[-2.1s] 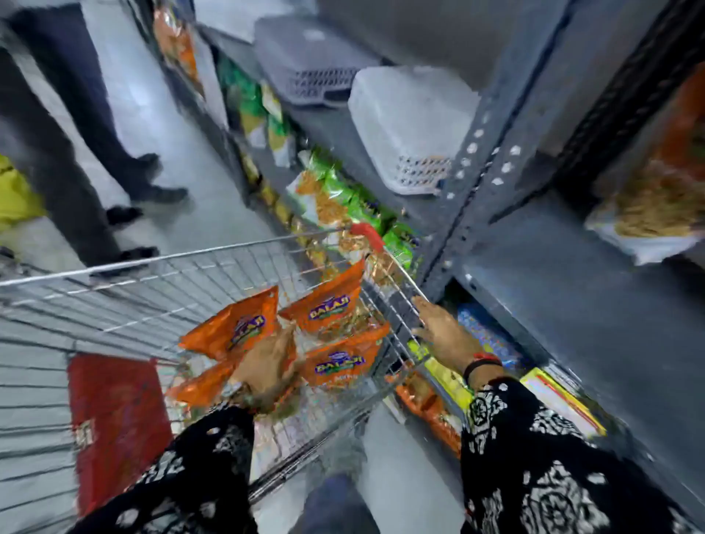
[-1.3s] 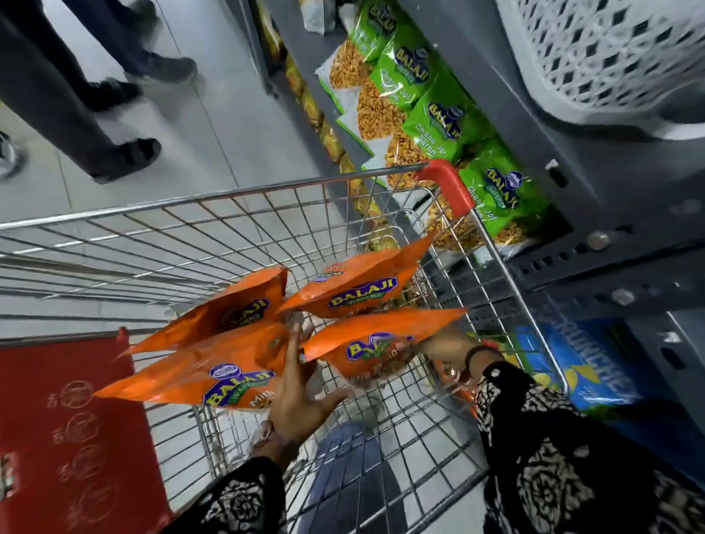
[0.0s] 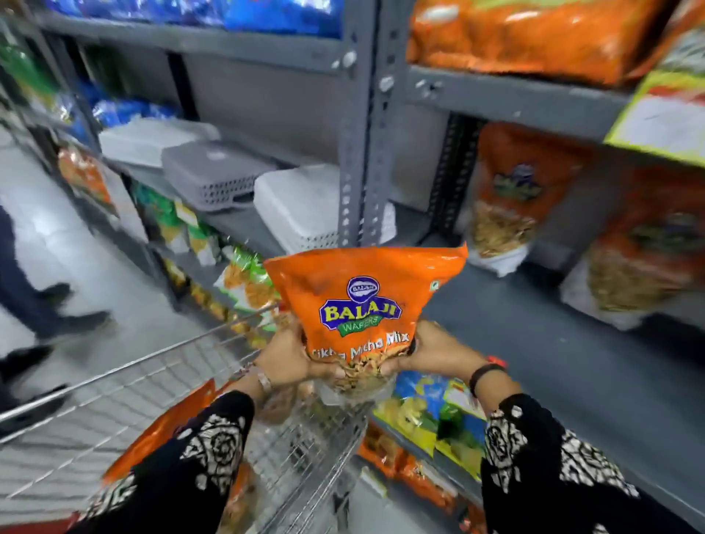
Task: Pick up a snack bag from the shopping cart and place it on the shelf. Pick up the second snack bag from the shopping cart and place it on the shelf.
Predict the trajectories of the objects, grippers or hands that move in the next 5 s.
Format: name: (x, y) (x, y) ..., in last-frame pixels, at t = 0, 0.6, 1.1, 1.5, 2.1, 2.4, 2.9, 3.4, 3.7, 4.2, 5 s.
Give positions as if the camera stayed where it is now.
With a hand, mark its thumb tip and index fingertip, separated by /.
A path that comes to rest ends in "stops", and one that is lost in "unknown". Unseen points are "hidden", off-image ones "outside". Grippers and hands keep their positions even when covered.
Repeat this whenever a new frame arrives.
orange Balaji snack bag: (361, 317) (529, 229) (530, 225) (536, 224) stops
orange Balaji snack bag: (272, 378) (272, 378) (272, 378) (272, 378) (272, 378) (271, 380) (276, 354) (382, 312) (601, 299) (700, 285) outside
left hand: (353, 371)/(333, 320) (487, 272)/(483, 236) (498, 257)/(494, 234) (404, 318)/(391, 290) (285, 416)/(258, 411) (280, 409)/(254, 402) (282, 393)/(270, 380) (368, 356)/(347, 321) (522, 326)/(506, 291) (636, 308)/(595, 275) (471, 347)/(454, 314)
right hand: (383, 372)/(382, 336) (520, 285)/(537, 267) (520, 273)/(543, 258) (464, 316)/(480, 291) (302, 392)/(303, 352) (295, 396)/(293, 364) (292, 381)/(300, 354) (396, 360)/(410, 331) (560, 345)/(574, 338) (675, 330)/(700, 320) (524, 357)/(543, 334)

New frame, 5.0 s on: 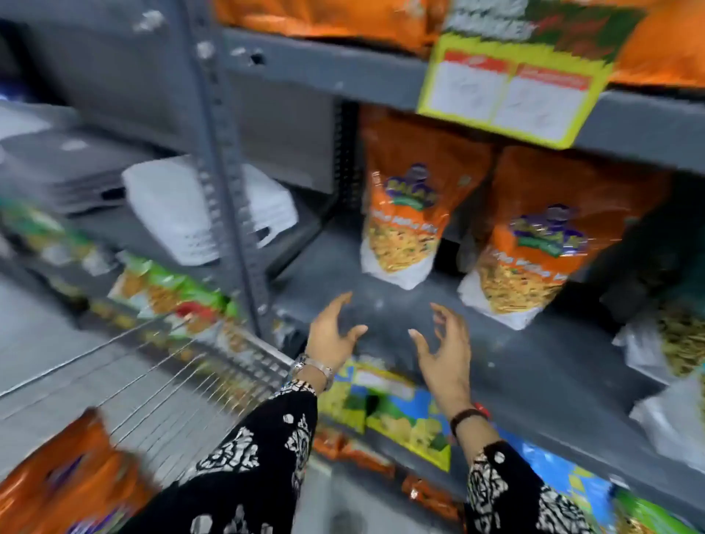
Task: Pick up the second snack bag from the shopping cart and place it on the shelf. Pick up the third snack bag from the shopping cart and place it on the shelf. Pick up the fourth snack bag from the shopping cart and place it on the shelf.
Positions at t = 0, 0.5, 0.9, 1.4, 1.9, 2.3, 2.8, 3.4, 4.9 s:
orange Balaji snack bag: (99, 509) (99, 509) outside (84, 508) (223, 309) (440, 252) (464, 261) (463, 254) (463, 254)
orange Balaji snack bag: (55, 462) (55, 462) (55, 462) (55, 462) (55, 462) (55, 462) (55, 462) (55, 462) (114, 403)
left hand: (352, 336)/(335, 304) outside outside outside (217, 381)/(185, 332) (417, 304)/(406, 265) (435, 300)/(421, 259) (163, 460)/(142, 425) (98, 466)/(74, 433)
right hand: (400, 337)/(415, 311) (141, 507)/(147, 446) outside/(132, 506) (123, 532)/(122, 487) (240, 379)/(250, 340) (437, 312)/(461, 274) (452, 316)/(487, 283) (239, 411)/(244, 377) (127, 444)/(139, 400)

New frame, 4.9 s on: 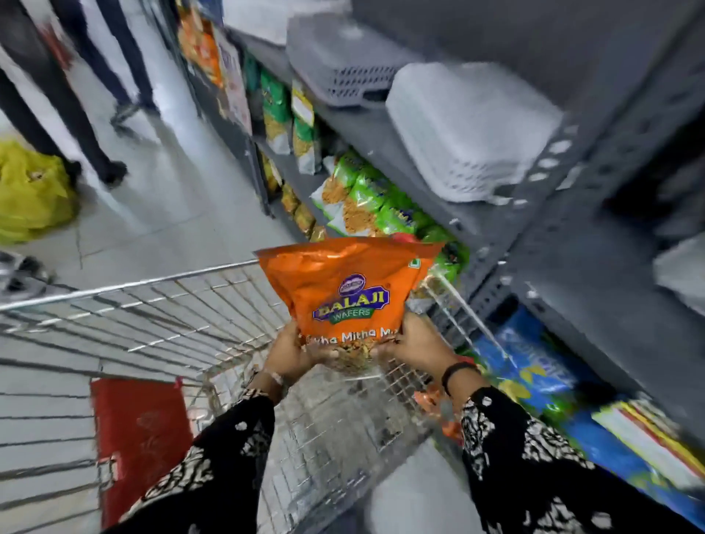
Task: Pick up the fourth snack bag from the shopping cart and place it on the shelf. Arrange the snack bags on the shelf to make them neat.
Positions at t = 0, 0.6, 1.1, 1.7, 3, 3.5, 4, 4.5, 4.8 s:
orange Balaji snack bag: (350, 305) outside outside outside stops
left hand: (335, 357)/(324, 318) outside outside outside outside (690, 246)/(681, 203) (678, 254)/(646, 210) outside outside
right hand: (362, 352)/(372, 314) outside outside outside outside (693, 273)/outside (698, 302)/outside outside outside

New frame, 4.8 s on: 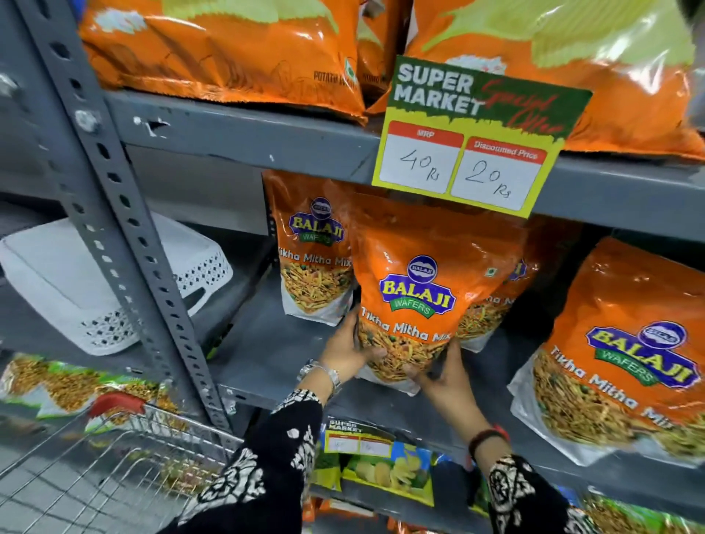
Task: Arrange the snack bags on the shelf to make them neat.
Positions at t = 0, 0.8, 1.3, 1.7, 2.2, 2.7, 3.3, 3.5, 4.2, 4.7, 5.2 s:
orange Balaji snack bag: (507, 286) (507, 286) (507, 286) (507, 286) (479, 280) (460, 277) stops
orange Balaji snack bag: (416, 295) (303, 282) (289, 281) stops
orange Balaji snack bag: (628, 352) (628, 352) (628, 352) (628, 352) (628, 352) (628, 352) (628, 352) (628, 352) (557, 348) (474, 322) (464, 322)
left hand: (389, 350)/(370, 305) (292, 351)/(271, 306) (296, 343)/(242, 306) (431, 341)/(404, 294) (460, 306)/(434, 278) (440, 302)/(418, 279) (439, 321)/(413, 278) (488, 342)/(471, 295) (540, 381)/(509, 324) (463, 385)/(437, 327) (437, 385)/(417, 341)
right hand: (401, 367)/(433, 321) (310, 368)/(338, 332) (332, 368)/(368, 332) (471, 335)/(506, 313) (473, 316)/(506, 301) (454, 318)/(490, 297) (472, 347)/(493, 322) (525, 396)/(545, 378) (561, 399)/(594, 379) (476, 394)/(507, 351) (466, 396)/(489, 359)

